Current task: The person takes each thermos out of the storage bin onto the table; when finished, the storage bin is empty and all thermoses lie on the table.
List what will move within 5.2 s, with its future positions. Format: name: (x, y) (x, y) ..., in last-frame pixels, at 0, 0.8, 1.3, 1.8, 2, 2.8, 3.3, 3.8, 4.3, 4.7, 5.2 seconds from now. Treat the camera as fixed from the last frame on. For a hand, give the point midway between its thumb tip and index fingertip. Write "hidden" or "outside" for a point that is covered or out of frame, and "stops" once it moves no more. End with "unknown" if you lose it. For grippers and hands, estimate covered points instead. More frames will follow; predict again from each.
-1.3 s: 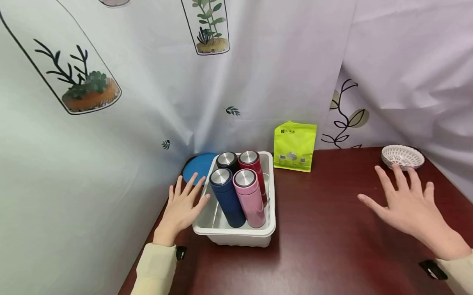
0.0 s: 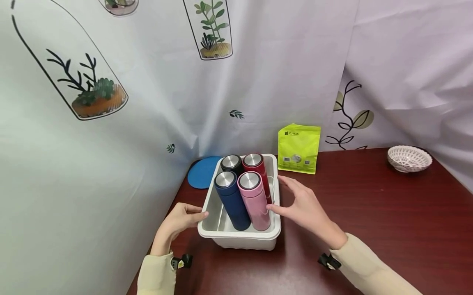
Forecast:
pink thermos: (255, 202) (255, 202) (253, 200) (253, 201) (254, 200) (265, 188) (272, 181) (288, 173) (301, 170) (310, 171) (308, 175)
right hand: (271, 193) (251, 195) (248, 195) (246, 196) (248, 196) (262, 180) (271, 172) (286, 167) (300, 163) (309, 164) (308, 171)

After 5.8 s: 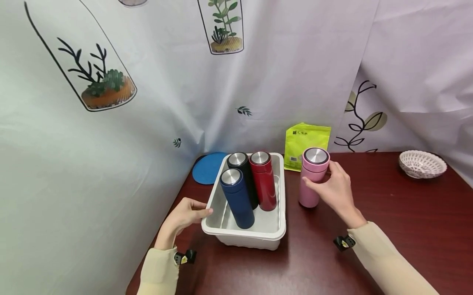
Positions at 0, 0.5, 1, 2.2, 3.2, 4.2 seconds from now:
right hand: (312, 172) (311, 169) (310, 168) (319, 167) (285, 166) (264, 171)

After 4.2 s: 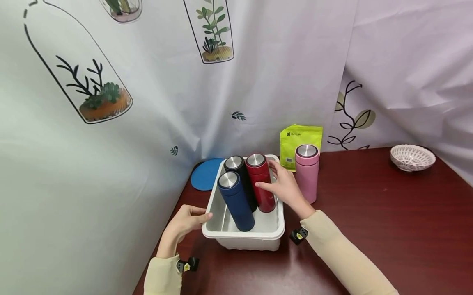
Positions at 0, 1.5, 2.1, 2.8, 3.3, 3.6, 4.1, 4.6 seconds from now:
red thermos: (261, 183) (261, 184) (264, 182) (265, 176) (268, 173) (272, 172) (280, 169) (301, 164)
right hand: (259, 172) (256, 176) (259, 174) (261, 169) (264, 168) (268, 167) (278, 165) (300, 160)

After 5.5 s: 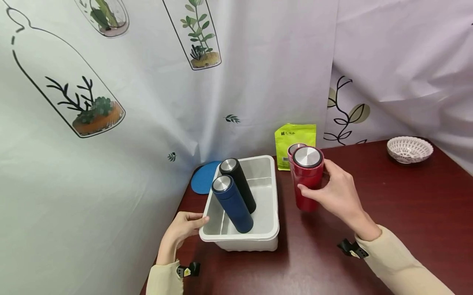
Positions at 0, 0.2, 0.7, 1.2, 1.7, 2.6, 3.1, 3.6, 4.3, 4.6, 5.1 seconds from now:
red thermos: (307, 179) (312, 181) (323, 179) (327, 175) stops
right hand: (306, 176) (309, 178) (320, 175) (328, 171) (330, 169) (331, 166) (339, 166) (340, 168) (317, 174) (304, 178) (290, 181)

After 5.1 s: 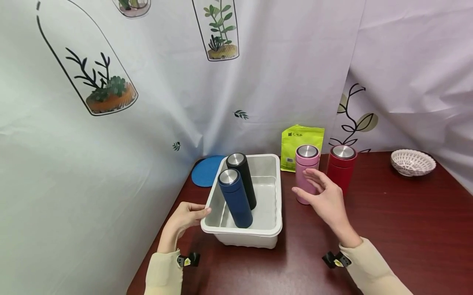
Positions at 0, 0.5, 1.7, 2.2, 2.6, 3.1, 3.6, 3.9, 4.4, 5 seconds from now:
right hand: (299, 181) (281, 182) (244, 189) (236, 190) (234, 192) (232, 194) (231, 193) (231, 194) (233, 192) (236, 191)

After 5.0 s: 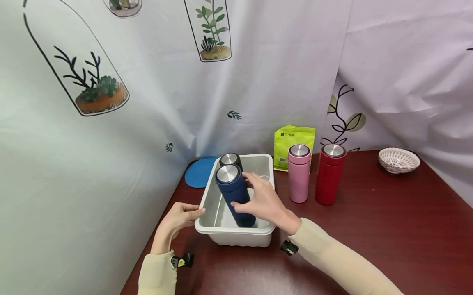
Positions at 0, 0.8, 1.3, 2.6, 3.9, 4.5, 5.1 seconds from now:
dark blue thermos: (236, 196) (242, 186) (254, 175) (292, 157) (318, 180) (333, 186) (353, 183)
right hand: (231, 191) (239, 181) (253, 173) (294, 153) (321, 175) (338, 179) (360, 176)

